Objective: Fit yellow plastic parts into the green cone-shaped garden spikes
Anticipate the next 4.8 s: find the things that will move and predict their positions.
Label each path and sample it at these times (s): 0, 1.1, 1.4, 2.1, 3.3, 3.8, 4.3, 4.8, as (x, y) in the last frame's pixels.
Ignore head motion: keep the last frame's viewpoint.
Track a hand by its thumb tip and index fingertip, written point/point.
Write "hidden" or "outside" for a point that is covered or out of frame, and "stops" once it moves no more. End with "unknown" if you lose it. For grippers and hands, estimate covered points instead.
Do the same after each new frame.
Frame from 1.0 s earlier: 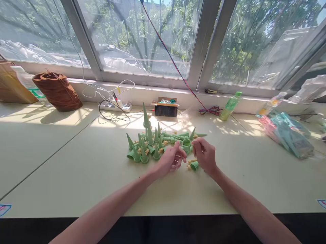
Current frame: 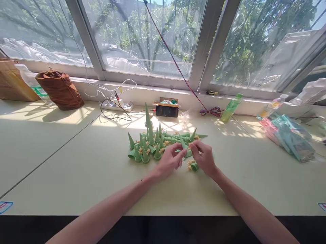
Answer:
green cone-shaped garden spike: (184, 145) (187, 150) (188, 151) (185, 146) (185, 150) (184, 144) (184, 146) (186, 147)
left hand: (189, 150)/(185, 153) (185, 146)/(186, 161) (187, 149)/(183, 155) (186, 152)/(184, 148) (183, 144)/(188, 158) (188, 150)/(189, 152) (186, 151)/(190, 146) (183, 144)/(185, 159)

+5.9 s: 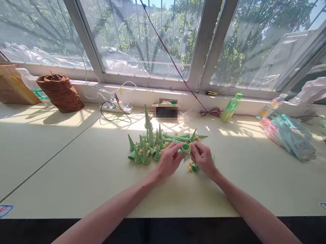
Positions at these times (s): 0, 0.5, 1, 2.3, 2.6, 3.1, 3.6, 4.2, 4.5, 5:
left hand: (187, 152)/(188, 148) (183, 144)/(184, 154) (184, 146)/(184, 157) (185, 146)/(186, 160) (188, 151)/(183, 156) (189, 154)/(188, 149) (187, 150)/(184, 153) (184, 145)/(186, 157) (187, 149)/(188, 155) (187, 153)/(190, 149)

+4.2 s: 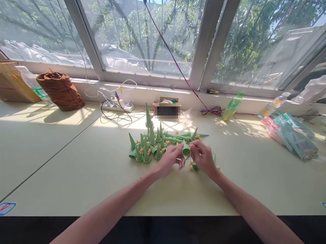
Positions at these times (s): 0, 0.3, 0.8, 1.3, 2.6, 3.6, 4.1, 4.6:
left hand: (185, 144)/(187, 156) (188, 148)/(189, 154) (188, 152)/(191, 148) (185, 144)/(184, 156) (188, 150)/(185, 145) (190, 151)/(192, 150) (188, 153)/(192, 147) (188, 151)/(192, 149)

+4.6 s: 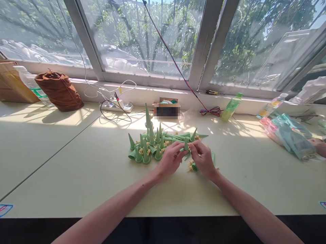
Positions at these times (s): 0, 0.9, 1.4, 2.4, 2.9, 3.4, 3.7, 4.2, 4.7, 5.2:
green cone-shaped garden spike: (186, 146) (184, 143) (184, 143) (180, 150) (182, 150) (181, 152) (182, 149) (178, 145) stops
small yellow plastic part: hidden hidden hidden (205, 136) (205, 145) (205, 146) (204, 145) (193, 145) (190, 147) (189, 147)
left hand: (187, 151)/(191, 149) (188, 149)/(191, 145) (188, 149)/(191, 146) (184, 152)/(185, 151) (188, 152)/(186, 148) (186, 155)/(186, 149) (184, 152)/(185, 151) (182, 144)/(183, 145) stops
right hand: (191, 146)/(190, 151) (185, 151)/(189, 154) (182, 154)/(188, 155) (204, 136)/(206, 140) (204, 144)/(205, 146) (208, 151)/(206, 149) (206, 147)/(205, 147) (195, 147)/(193, 147) (191, 151)/(190, 149) (192, 151)/(191, 148)

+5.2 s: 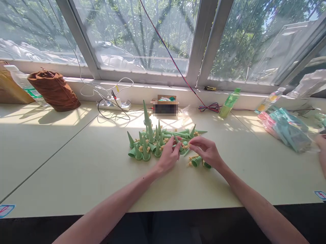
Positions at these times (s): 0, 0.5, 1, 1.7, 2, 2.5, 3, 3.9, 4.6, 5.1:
green cone-shaped garden spike: (177, 142) (178, 140) (179, 141) (182, 143) stops
right hand: (191, 147)/(190, 145) (192, 145)/(190, 144) (190, 148)/(187, 146) (189, 147)/(189, 151) (189, 148)/(188, 146) (188, 149)/(189, 152) (189, 147)/(193, 155) (189, 149)/(188, 146) (189, 148)/(189, 149) (189, 148)/(191, 154)

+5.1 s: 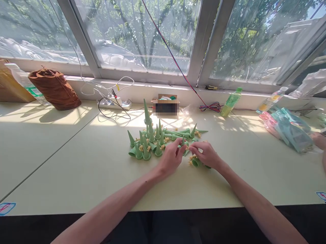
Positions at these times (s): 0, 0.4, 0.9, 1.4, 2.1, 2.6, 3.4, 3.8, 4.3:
right hand: (190, 147)/(191, 154) (189, 149)/(189, 149) (189, 149)/(189, 147) (190, 148)/(194, 155) (190, 150)/(193, 155) (188, 152)/(190, 152) (189, 151)/(195, 156) (189, 151)/(194, 157) (186, 153)/(188, 153)

